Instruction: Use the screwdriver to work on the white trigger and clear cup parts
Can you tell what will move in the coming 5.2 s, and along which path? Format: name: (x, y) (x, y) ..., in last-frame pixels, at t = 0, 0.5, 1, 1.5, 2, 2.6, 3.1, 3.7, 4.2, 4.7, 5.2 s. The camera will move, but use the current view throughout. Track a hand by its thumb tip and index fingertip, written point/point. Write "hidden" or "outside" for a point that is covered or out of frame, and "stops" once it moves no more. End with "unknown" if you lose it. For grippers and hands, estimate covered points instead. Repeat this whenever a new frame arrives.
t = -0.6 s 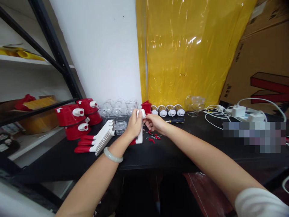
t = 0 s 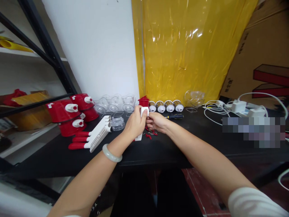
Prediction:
white crank handle with red grip: (141, 124) (141, 123) (136, 128) (136, 127) (139, 131) (139, 132) (139, 132) (139, 132) (139, 132) (143, 125) (147, 116)
white handle cover strip: hidden hidden (151, 123) (151, 121) (149, 122) (142, 124) (121, 128) (105, 135) (103, 137) (102, 139) (102, 139)
left hand: (146, 110)/(144, 109) (142, 105)/(142, 108) (141, 108)/(139, 116) (141, 123)/(135, 113) (142, 119)/(137, 112) (140, 130)/(138, 127) (117, 134)/(118, 134) (100, 142)/(97, 142) (121, 132)/(116, 125) (140, 130)/(139, 126) (145, 121)/(145, 120)
right hand: (144, 115)/(149, 118) (147, 113)/(151, 115) (154, 112)/(158, 113) (155, 112)/(157, 113) (155, 113)/(156, 114) (147, 112)/(150, 116) (144, 115)/(142, 122) (143, 117)/(142, 123) (153, 110)/(150, 114) (153, 110)/(151, 114) (153, 110)/(151, 109)

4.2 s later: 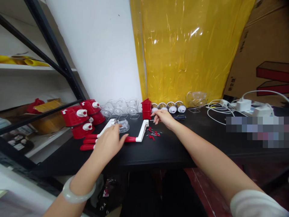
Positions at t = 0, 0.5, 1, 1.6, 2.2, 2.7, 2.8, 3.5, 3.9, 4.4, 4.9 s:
white crank handle with red grip: (142, 132) (145, 126) (148, 118) (147, 119) (147, 119) (148, 118) (148, 118) (148, 118) (147, 119) (147, 119) (147, 116)
left hand: (126, 134)/(121, 127) (143, 131)/(142, 127) (148, 122)/(148, 121) (149, 122)/(148, 123) (150, 120)/(149, 120) (150, 121)/(150, 120) (149, 121)/(150, 120) (149, 121)/(149, 121) (150, 121)/(149, 121) (151, 121)/(149, 122) (148, 120)/(147, 120)
right hand: (154, 112)/(152, 116) (155, 112)/(154, 116) (155, 112)/(153, 111) (151, 117)/(149, 117) (151, 118)/(151, 117) (152, 118)/(150, 118) (151, 118)/(150, 118) (151, 119)/(150, 119) (152, 119)/(149, 119) (151, 120)/(149, 120) (153, 118)/(154, 118)

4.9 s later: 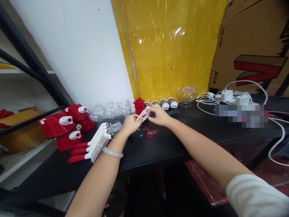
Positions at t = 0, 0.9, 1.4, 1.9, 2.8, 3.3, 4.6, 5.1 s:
white crank handle with red grip: (142, 116) (143, 116) (145, 118) (146, 119) (146, 120) (146, 121) (90, 122) (95, 127)
left hand: (143, 120)/(142, 120) (143, 120)/(142, 120) (147, 121)/(146, 121) (151, 126)/(148, 118) (150, 128)/(149, 122) (150, 129)/(147, 128) (94, 128)/(90, 125) (104, 129)/(94, 128)
right hand: (148, 118)/(148, 117) (148, 114)/(149, 112) (147, 118)/(147, 112) (147, 118)/(147, 112) (147, 119)/(147, 114) (147, 120)/(146, 115) (146, 112)/(148, 109) (146, 114)/(147, 112)

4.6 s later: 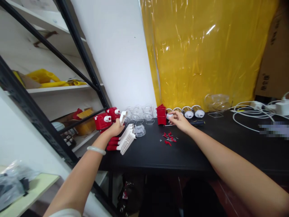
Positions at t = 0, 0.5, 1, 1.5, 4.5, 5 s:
white crank handle with red grip: (121, 121) (125, 125) (125, 126) hidden (126, 130) (125, 130)
left hand: (124, 126)/(121, 123) (131, 127)/(124, 125) (133, 127)/(125, 127) unknown
right hand: (167, 118)/(169, 115) (167, 119)/(168, 118) (167, 120)/(168, 119) (166, 121)/(168, 120) (165, 122)/(167, 123) (181, 105)/(184, 100)

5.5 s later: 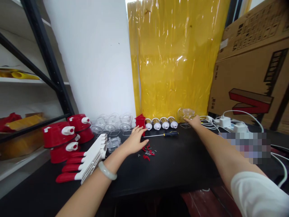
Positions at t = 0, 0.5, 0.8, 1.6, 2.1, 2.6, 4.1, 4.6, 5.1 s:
black and yellow screwdriver: (164, 134) (164, 134) (164, 134) (164, 134) (164, 134) (163, 137) hidden (175, 125) (175, 125)
clear plastic cup housing: (186, 115) (179, 106) (150, 121) (143, 124) (141, 126) (145, 131) (149, 137) stops
left hand: (147, 140)/(147, 130) (150, 140)/(149, 123) (154, 143)/(142, 124) (146, 135)/(139, 119) (145, 136)/(139, 121) (148, 140)/(143, 123) (149, 146)/(148, 127) stops
right hand: (183, 118)/(189, 116) (177, 118)/(187, 109) (151, 132)/(159, 117) (148, 133)/(148, 118) (167, 128)/(165, 126) (172, 137)/(173, 134) unknown

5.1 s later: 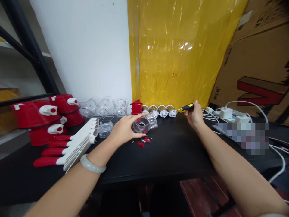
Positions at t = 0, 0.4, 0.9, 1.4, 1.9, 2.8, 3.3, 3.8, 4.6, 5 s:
left hand: (143, 134)/(144, 114) (144, 136)/(144, 116) (144, 135)/(139, 120) (142, 133)/(138, 118) (142, 132)/(139, 115) stops
right hand: (194, 98)/(193, 105) (189, 101)/(189, 104) (188, 101)/(189, 104) (187, 102)/(188, 103) (192, 100)/(187, 103) (196, 99)/(191, 106) (193, 103)/(192, 105) (191, 102)/(192, 106) (192, 102)/(192, 106) (192, 100)/(192, 107)

